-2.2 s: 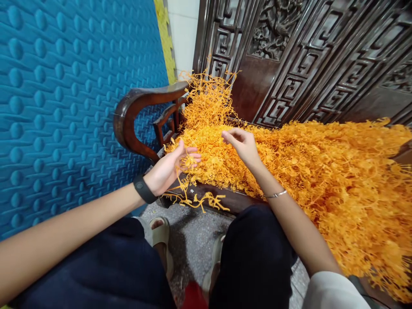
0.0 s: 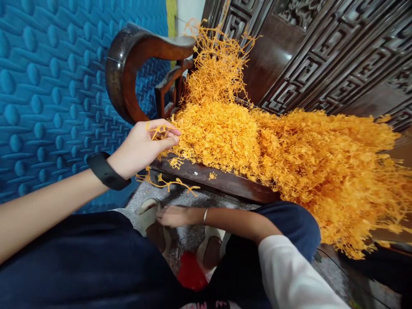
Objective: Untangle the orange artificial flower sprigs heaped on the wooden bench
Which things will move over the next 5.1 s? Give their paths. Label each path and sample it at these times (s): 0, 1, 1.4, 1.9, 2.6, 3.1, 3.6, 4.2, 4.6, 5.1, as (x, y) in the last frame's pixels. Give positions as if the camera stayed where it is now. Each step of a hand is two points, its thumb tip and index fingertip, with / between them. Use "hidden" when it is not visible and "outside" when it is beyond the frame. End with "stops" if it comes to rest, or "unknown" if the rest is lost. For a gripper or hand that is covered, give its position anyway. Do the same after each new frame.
branching orange plastic flower sprig: (161, 160) (186, 152) (186, 155) (184, 154) (193, 166) (180, 169) (178, 163) (182, 157) (185, 157) (189, 159)
left hand: (182, 140)/(184, 137) (211, 132)/(209, 129) (211, 132)/(207, 130) (209, 110)/(202, 120) (225, 143)/(212, 149) (214, 144)/(202, 151) (211, 141)/(200, 145) (214, 142)/(206, 144) (215, 139)/(210, 134) (221, 148)/(213, 141)
right hand: (164, 226)/(160, 226) (216, 161)/(213, 164) (214, 167)/(213, 165) (214, 143)/(219, 134) (225, 134)/(229, 127) (255, 114)/(261, 112) (224, 122)/(223, 115) (226, 119)/(229, 105) (233, 106)/(230, 111) (222, 141)/(223, 134)

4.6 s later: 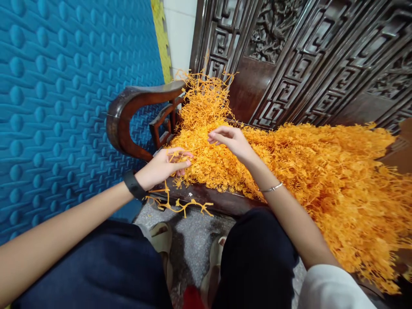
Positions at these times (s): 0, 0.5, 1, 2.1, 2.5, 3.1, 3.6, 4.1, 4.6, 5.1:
branching orange plastic flower sprig: (170, 182) (173, 184) (181, 187) (180, 187) (177, 185) (175, 184) (176, 183) (171, 189) (165, 190) (167, 190)
left hand: (195, 164)/(193, 159) (202, 171)/(197, 165) (204, 160)/(198, 163) (205, 174)/(200, 179) (206, 170)/(200, 171) (207, 162)/(200, 167) (206, 159)/(201, 164) (199, 165)/(192, 171) (193, 171)/(186, 174) (198, 171)/(194, 170)
right hand: (211, 134)/(211, 137) (202, 165)/(203, 158) (229, 138)/(239, 133) (198, 173)/(197, 166) (204, 158)/(207, 160) (207, 147)/(212, 153) (209, 145)/(212, 150) (234, 133)/(235, 137) (233, 140)/(232, 136) (209, 164)/(205, 159)

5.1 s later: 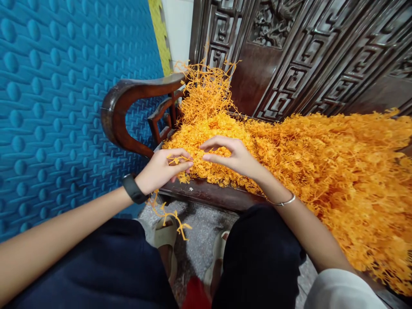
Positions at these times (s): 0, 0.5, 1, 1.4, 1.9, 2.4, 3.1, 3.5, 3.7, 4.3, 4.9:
branching orange plastic flower sprig: (164, 185) (170, 180) (175, 177) (180, 175) (176, 177) (173, 182) (173, 181) (166, 183) (173, 179) (178, 180) (160, 170)
left hand: (195, 165)/(192, 164) (199, 159)/(194, 155) (202, 156)/(196, 155) (204, 155)/(199, 149) (201, 155)/(188, 154) (202, 151)/(198, 157) (204, 154)/(201, 159) (195, 152)/(193, 153) (200, 153)/(197, 152) (205, 150)/(197, 154) (187, 143)/(180, 149)
right hand: (205, 158)/(203, 152) (200, 165)/(203, 161) (199, 161)/(203, 157) (212, 147)/(214, 150) (211, 142)/(217, 143) (203, 153)/(205, 155) (207, 149)/(210, 151) (244, 128)/(244, 126) (229, 134)/(229, 122) (197, 162)/(205, 163) (242, 127)/(248, 130)

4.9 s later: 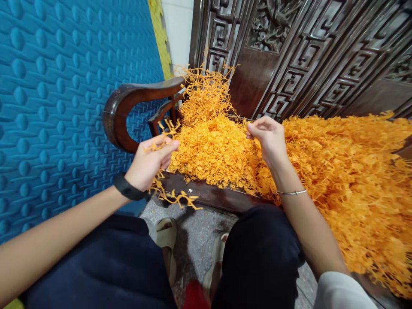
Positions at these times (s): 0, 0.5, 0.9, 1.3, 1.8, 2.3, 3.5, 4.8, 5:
branching orange plastic flower sprig: (160, 172) (172, 173) (174, 176) (172, 180) (180, 181) (185, 181) (194, 184) (183, 181) (180, 181)
left hand: (185, 145)/(179, 150) (183, 135)/(189, 147) (198, 150)/(185, 153) (201, 150)/(185, 151) (208, 149)/(195, 148) (212, 148)/(199, 146) (204, 169)/(200, 159) (200, 160)/(200, 162) (199, 156)/(194, 168)
right hand: (239, 130)/(245, 132) (222, 139)/(222, 136) (194, 161)/(201, 161) (204, 150)/(209, 157) (213, 146)/(218, 152) (217, 143)/(220, 153) (228, 134)/(229, 133) (198, 161)/(201, 155) (200, 162)/(196, 148)

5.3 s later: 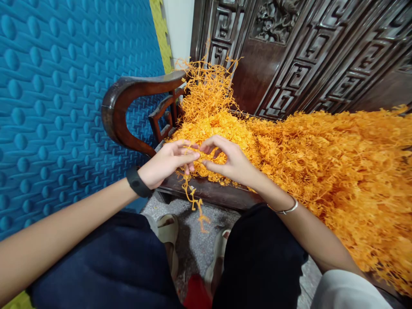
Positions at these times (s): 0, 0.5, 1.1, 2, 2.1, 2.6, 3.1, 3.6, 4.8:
branching orange plastic flower sprig: (187, 176) (183, 174) (170, 179) (186, 179) (184, 178) (176, 182) (170, 179) (180, 182) (186, 179)
left hand: (204, 156)/(202, 153) (206, 159)/(199, 154) (207, 167)/(202, 166) (219, 149)/(220, 153) (217, 151)/(217, 155) (203, 152)/(205, 159) (200, 154)/(200, 158) (198, 151)/(197, 160) (206, 149)/(205, 159)
right hand: (202, 163)/(200, 154) (200, 164)/(200, 151) (207, 153)/(204, 153) (223, 133)/(224, 131) (221, 136)/(222, 134) (211, 138)/(211, 135) (208, 140)/(208, 138) (208, 139)/(208, 138) (207, 139)/(217, 141)

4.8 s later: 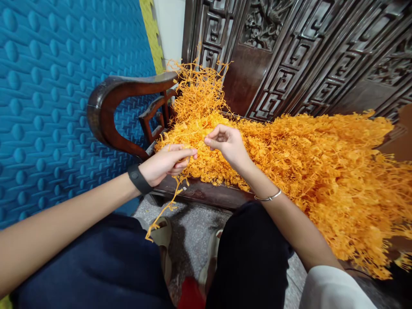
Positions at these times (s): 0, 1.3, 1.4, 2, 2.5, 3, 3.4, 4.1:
branching orange plastic flower sprig: (178, 180) (175, 177) (173, 177) (175, 167) (175, 167) (169, 186) (154, 168) (157, 184)
left hand: (197, 150)/(196, 159) (187, 137)/(198, 160) (186, 136)/(199, 164) (196, 152)/(197, 136) (193, 144)/(194, 148) (194, 150)/(186, 164) (164, 123)/(162, 134) (191, 154)/(179, 165)
right hand: (198, 140)/(209, 142) (216, 134)/(210, 137) (208, 141)/(204, 142) (199, 152)/(206, 148) (197, 151)/(201, 151) (198, 153)/(204, 155) (188, 174)/(191, 178) (219, 133)/(215, 120)

